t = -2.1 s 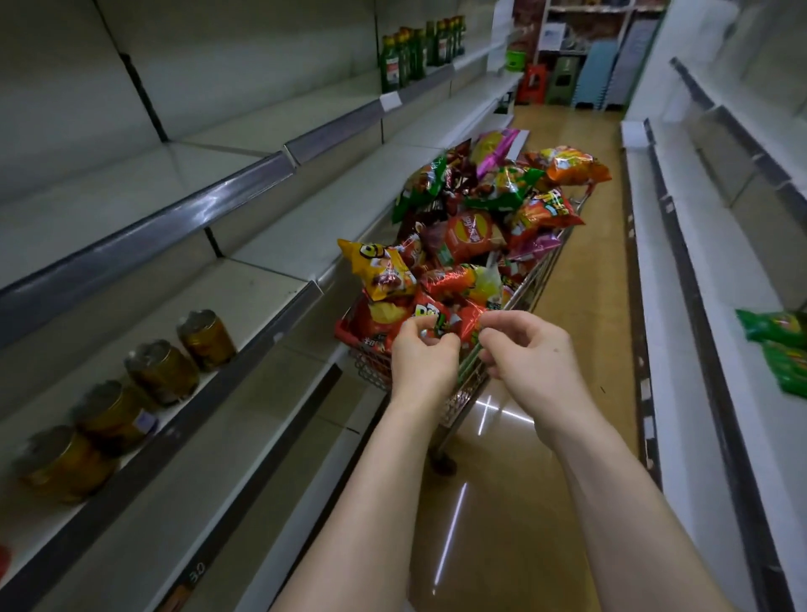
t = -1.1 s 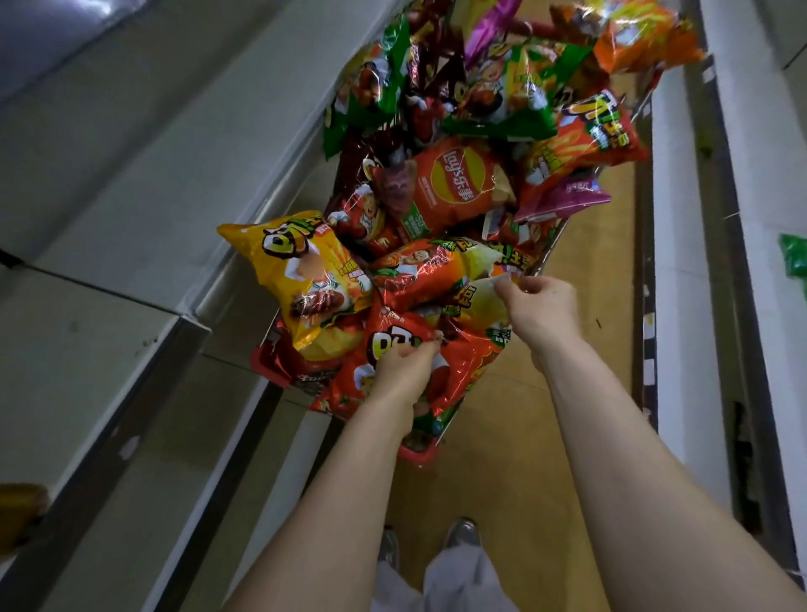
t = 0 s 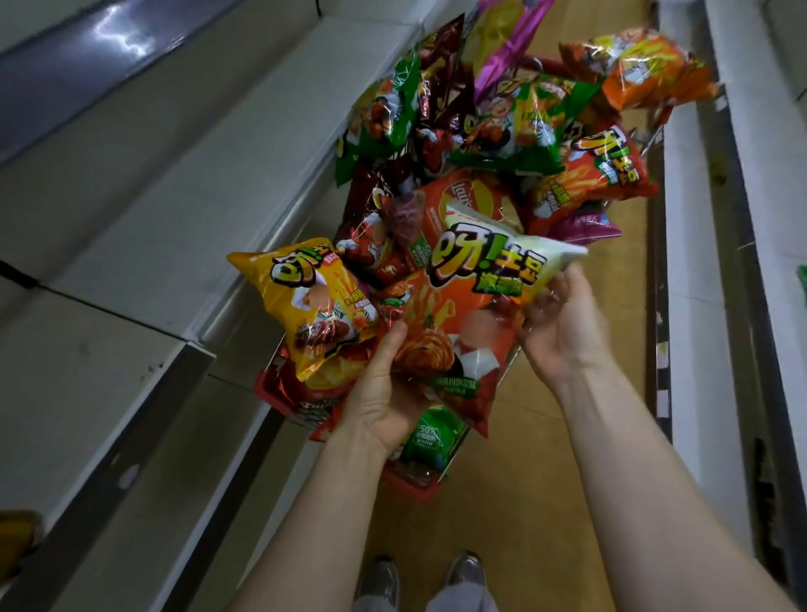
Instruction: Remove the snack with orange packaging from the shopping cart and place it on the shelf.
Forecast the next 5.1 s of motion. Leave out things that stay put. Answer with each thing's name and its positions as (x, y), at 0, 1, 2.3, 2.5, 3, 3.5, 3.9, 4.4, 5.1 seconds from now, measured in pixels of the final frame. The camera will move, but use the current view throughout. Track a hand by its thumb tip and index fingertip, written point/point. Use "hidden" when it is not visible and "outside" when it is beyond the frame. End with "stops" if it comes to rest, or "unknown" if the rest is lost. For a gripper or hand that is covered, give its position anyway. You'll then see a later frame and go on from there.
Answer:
yellow snack bag: (313, 300) (289, 276) (377, 162) (495, 157) hidden hidden hidden hidden hidden
orange snack bag with pale green top: (469, 309) (395, 260) (492, 201) (691, 245) hidden hidden hidden hidden hidden
left hand: (417, 329)/(444, 338) (343, 249)/(345, 278) (404, 189)/(413, 199) (527, 205)/(523, 221) unknown
right hand: (557, 258)/(523, 265) (390, 262)/(393, 272) (492, 226)/(513, 196) (803, 323)/(715, 239) unknown

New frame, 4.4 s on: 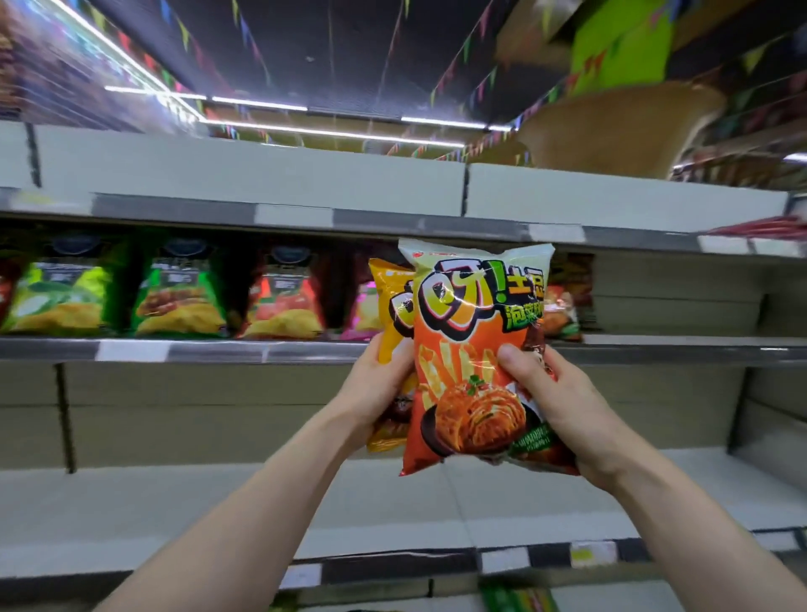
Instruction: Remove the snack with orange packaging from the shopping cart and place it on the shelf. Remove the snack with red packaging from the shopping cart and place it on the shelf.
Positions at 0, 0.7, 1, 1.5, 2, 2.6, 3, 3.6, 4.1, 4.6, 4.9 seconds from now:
yellow snack bag: (393, 328) (641, 319) (628, 304) (591, 299) (568, 297) hidden hidden hidden hidden hidden hidden
orange snack bag with pale green top: (479, 357) (779, 381) (733, 345) (692, 314) (657, 302) (623, 299) (619, 301) (632, 298) (629, 296) (637, 293) (645, 290)
left hand: (425, 330)/(421, 331) (684, 313)/(645, 330) (671, 288)/(630, 313) (614, 290)/(596, 304) (575, 275)/(544, 275) (603, 271)/(564, 275) (597, 279)/(555, 288) (633, 292)/(595, 283) (622, 295)/(598, 292) (623, 298)/(600, 289) (609, 302)/(599, 292)
right hand: (505, 358)/(488, 345) outside/(752, 369) (734, 328)/(708, 348) (702, 290)/(670, 319) (661, 286)/(649, 311) (633, 293)/(602, 311) (640, 327)/(602, 316) (633, 297)/(626, 298) (630, 305)/(624, 285) (634, 301)/(620, 280) (630, 301)/(615, 287)

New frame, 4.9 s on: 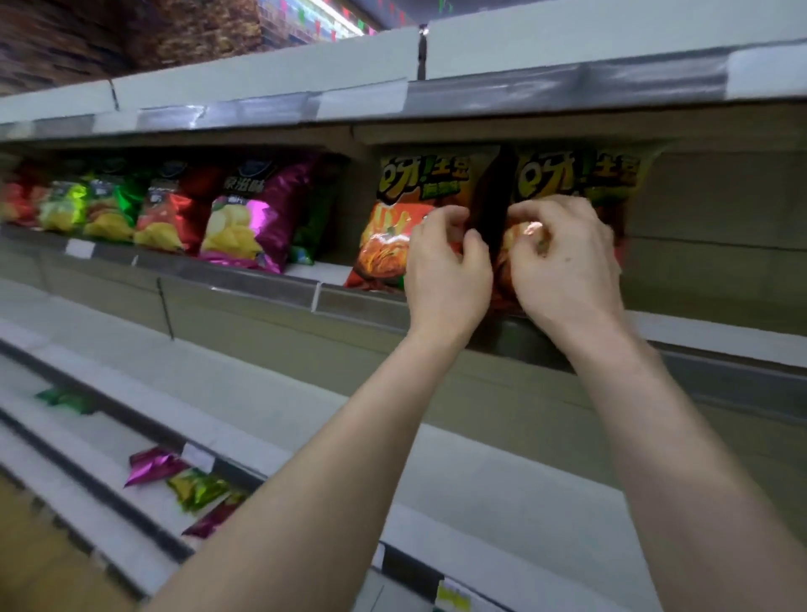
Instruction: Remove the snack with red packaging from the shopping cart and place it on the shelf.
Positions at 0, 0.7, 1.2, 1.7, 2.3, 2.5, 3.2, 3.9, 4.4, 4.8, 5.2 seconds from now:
left hand: (473, 228)/(472, 210) (8, 479)/(13, 456) outside outside outside outside outside outside outside outside outside
right hand: (523, 229)/(509, 200) (39, 461)/(19, 444) outside outside outside outside outside outside outside outside outside

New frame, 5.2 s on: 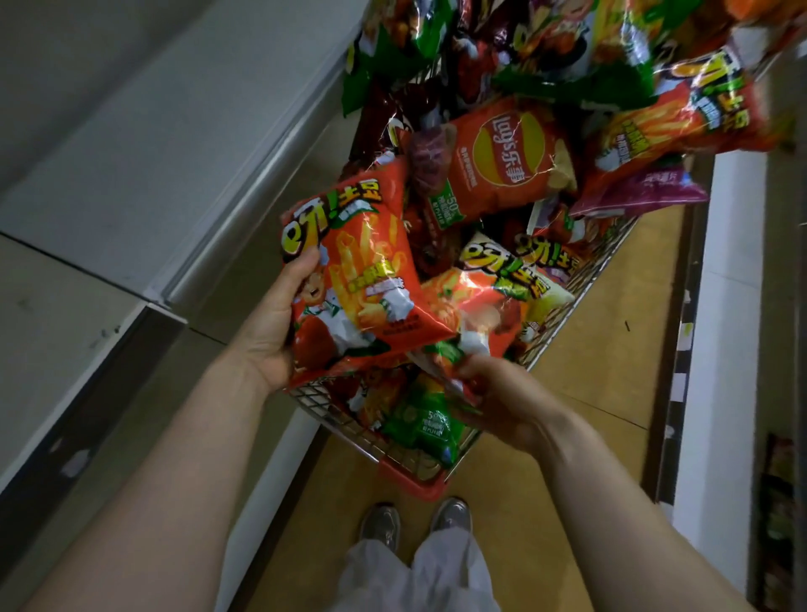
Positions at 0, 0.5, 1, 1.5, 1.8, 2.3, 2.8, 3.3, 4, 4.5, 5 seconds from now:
red tomato-flavour snack bag: (356, 275) (407, 292) (426, 272) (560, 212) outside hidden hidden hidden hidden hidden hidden
orange snack bag with pale green top: (479, 313) (505, 297) (526, 292) (722, 280) outside hidden hidden hidden hidden hidden hidden
left hand: (339, 257)/(373, 271) (408, 271)/(417, 297) (434, 257)/(441, 263) (563, 179)/(584, 194) unknown
right hand: (452, 376)/(443, 369) (490, 287)/(480, 308) (486, 295)/(494, 289) (706, 255)/(719, 223) outside unknown

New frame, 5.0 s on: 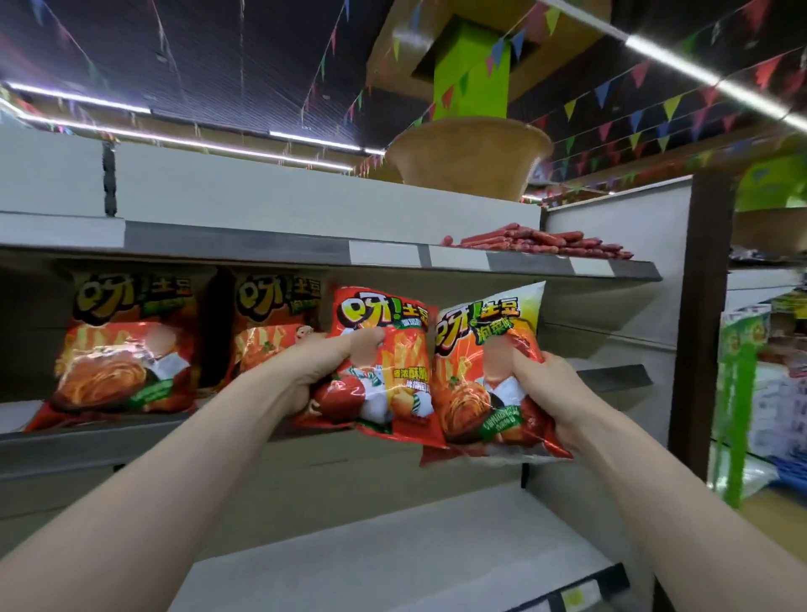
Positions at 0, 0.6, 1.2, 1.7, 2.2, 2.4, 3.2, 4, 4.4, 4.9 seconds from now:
red tomato-flavour snack bag: (376, 366) (402, 326) (393, 321) (374, 328) (373, 327) (379, 324) (378, 319) (379, 314) (379, 314) hidden
orange snack bag with pale green top: (489, 375) (482, 342) (450, 326) (440, 334) (443, 328) (443, 328) (443, 328) (442, 333) (456, 325) (390, 323)
left hand: (393, 333)/(372, 353) (381, 326)/(393, 343) (382, 301)/(370, 311) (371, 315)/(357, 326) (355, 295)/(343, 304) (368, 294)/(352, 314) (353, 305)/(324, 292) (430, 324)/(428, 308) (449, 309)/(411, 305) (379, 296)/(343, 299)
right hand: (480, 344)/(486, 362) (478, 308)/(474, 331) (447, 302)/(440, 311) (436, 302)/(455, 295) (370, 292)/(369, 305) (374, 295)/(374, 305) (357, 310)/(391, 278) (429, 311)/(453, 301) (447, 307)/(449, 316) (392, 288)/(379, 300)

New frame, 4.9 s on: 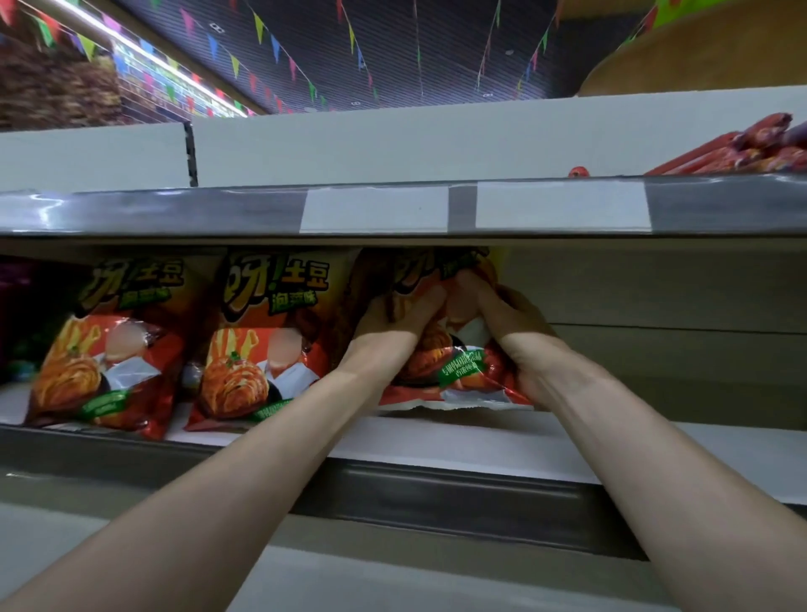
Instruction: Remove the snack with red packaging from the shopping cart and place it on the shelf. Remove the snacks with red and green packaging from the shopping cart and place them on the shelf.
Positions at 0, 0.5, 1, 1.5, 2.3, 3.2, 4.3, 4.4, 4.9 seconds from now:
orange snack bag with pale green top: (449, 331) (436, 339) (438, 340) (441, 340) (433, 328) (376, 402) hidden hidden hidden
left hand: (437, 284)/(402, 286) (444, 288)/(405, 295) (413, 318)/(404, 288) (392, 325)/(397, 283) (409, 309)/(385, 280) (133, 533)/(128, 507) unknown
right hand: (448, 271)/(451, 289) (445, 306)/(452, 330) (473, 310)/(466, 341) (466, 281)/(460, 313) (419, 330)/(419, 317) (181, 493)/(169, 458) unknown

